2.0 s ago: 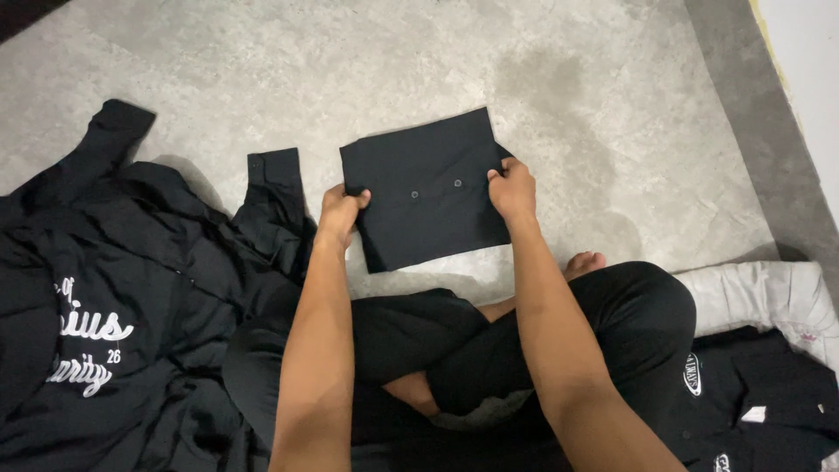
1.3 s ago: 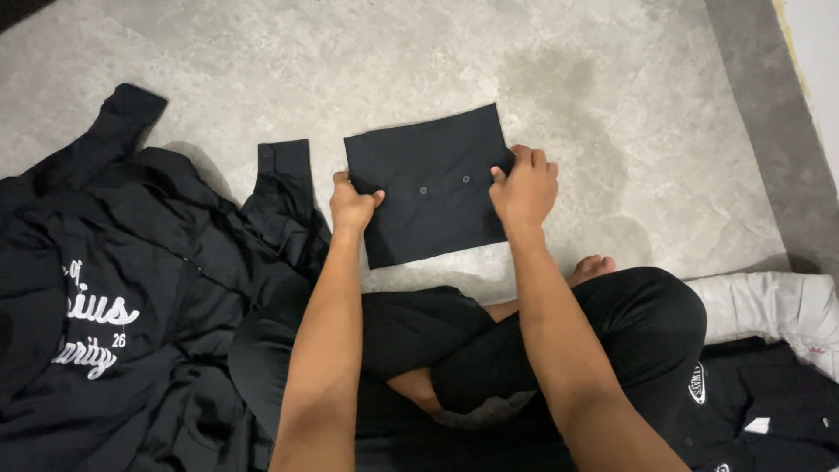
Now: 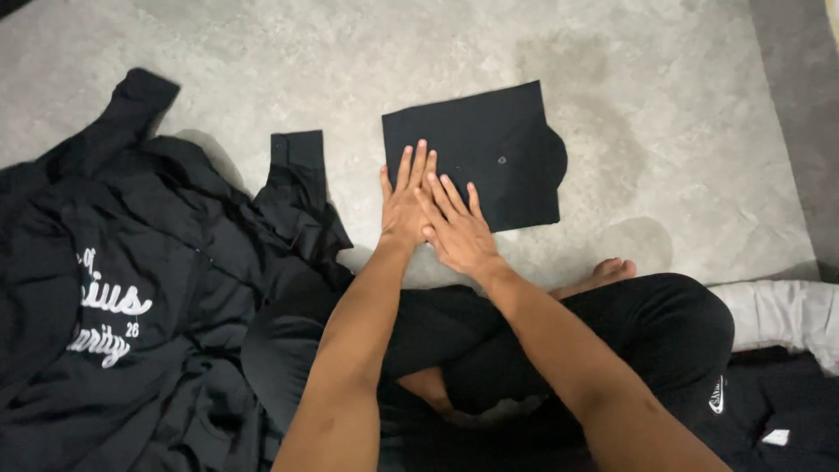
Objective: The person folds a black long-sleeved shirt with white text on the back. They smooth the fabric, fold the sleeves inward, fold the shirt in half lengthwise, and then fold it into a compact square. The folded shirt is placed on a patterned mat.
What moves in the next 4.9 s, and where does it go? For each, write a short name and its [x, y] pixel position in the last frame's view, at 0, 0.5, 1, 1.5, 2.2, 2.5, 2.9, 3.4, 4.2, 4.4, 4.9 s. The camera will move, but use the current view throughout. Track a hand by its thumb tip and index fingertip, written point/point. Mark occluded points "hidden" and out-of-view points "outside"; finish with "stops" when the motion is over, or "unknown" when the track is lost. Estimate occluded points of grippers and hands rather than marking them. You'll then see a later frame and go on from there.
folded black collared shirt: [472, 164] [472, 164] [472, 164] [472, 164] [472, 164] [450, 180] [445, 183] [453, 186] [449, 183] [452, 183] [413, 158]
left hand: [444, 195]/[433, 154] [446, 198]/[429, 157] [446, 199]/[428, 160] [432, 216]/[413, 189] [441, 189]/[423, 152] [376, 160]/[352, 148] [367, 159]/[359, 153] [415, 165]/[394, 138] [480, 222]/[456, 163] [483, 254]/[476, 186] [463, 233]/[445, 168]
right hand: [423, 229]/[416, 191] [474, 195]/[501, 150] [497, 205]/[537, 175] [430, 218]/[439, 172] [494, 152]/[533, 133] [503, 147]/[518, 134] [514, 137]/[526, 136] [443, 175]/[456, 136] [531, 153]/[532, 147] [527, 171]/[532, 168] [491, 193]/[502, 184]

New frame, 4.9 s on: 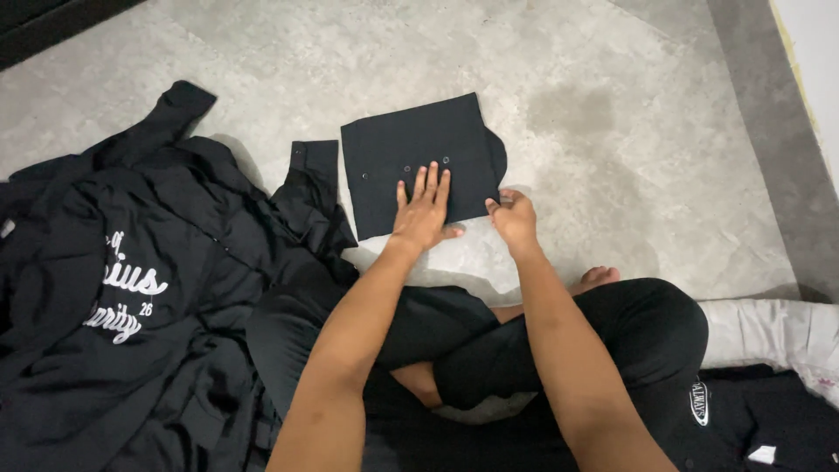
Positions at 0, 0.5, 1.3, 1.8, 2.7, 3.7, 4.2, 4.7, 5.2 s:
folded black collared shirt: [419, 165] [419, 163] [420, 158] [461, 185] [460, 207] stops
left hand: [460, 234]/[448, 174] [468, 231]/[453, 177] [428, 175]/[435, 190] [423, 166]/[435, 180] [400, 175]/[397, 172] [401, 152]/[398, 157] [409, 149]/[387, 139] [449, 177]/[417, 143] [444, 175]/[420, 142]
right hand: [488, 201]/[499, 195] [480, 194]/[495, 193] [526, 178]/[541, 182] [517, 189]/[521, 161] [521, 179]/[522, 165] [518, 153]/[525, 145] [516, 146]/[517, 141] [476, 161]/[493, 133] [441, 191]/[454, 158]

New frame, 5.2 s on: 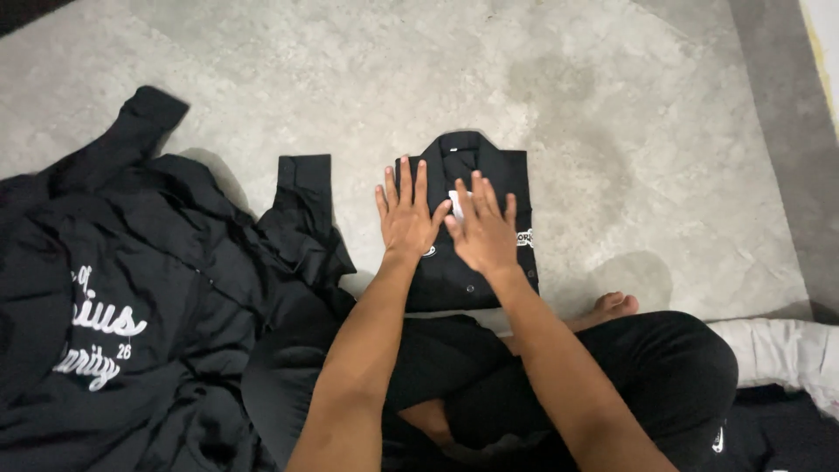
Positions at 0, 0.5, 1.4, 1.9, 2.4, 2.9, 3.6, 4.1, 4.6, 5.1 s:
folded black collared shirt: [465, 228] [465, 228] [465, 228] [464, 221] [460, 220] [467, 228] [765, 251] outside outside outside
left hand: [449, 202]/[422, 164] [448, 201]/[424, 165] [392, 197]/[386, 201] [395, 201]/[396, 201] [402, 192]/[408, 187] [399, 199]/[404, 190] [670, 216]/[673, 173] outside [769, 453]/[777, 425] outside/[803, 435]
right hand: [447, 220]/[460, 182] [461, 215]/[487, 179] [534, 188]/[544, 178] [524, 198]/[520, 203] [511, 199]/[509, 193] [525, 208]/[521, 194] outside outside outside outside

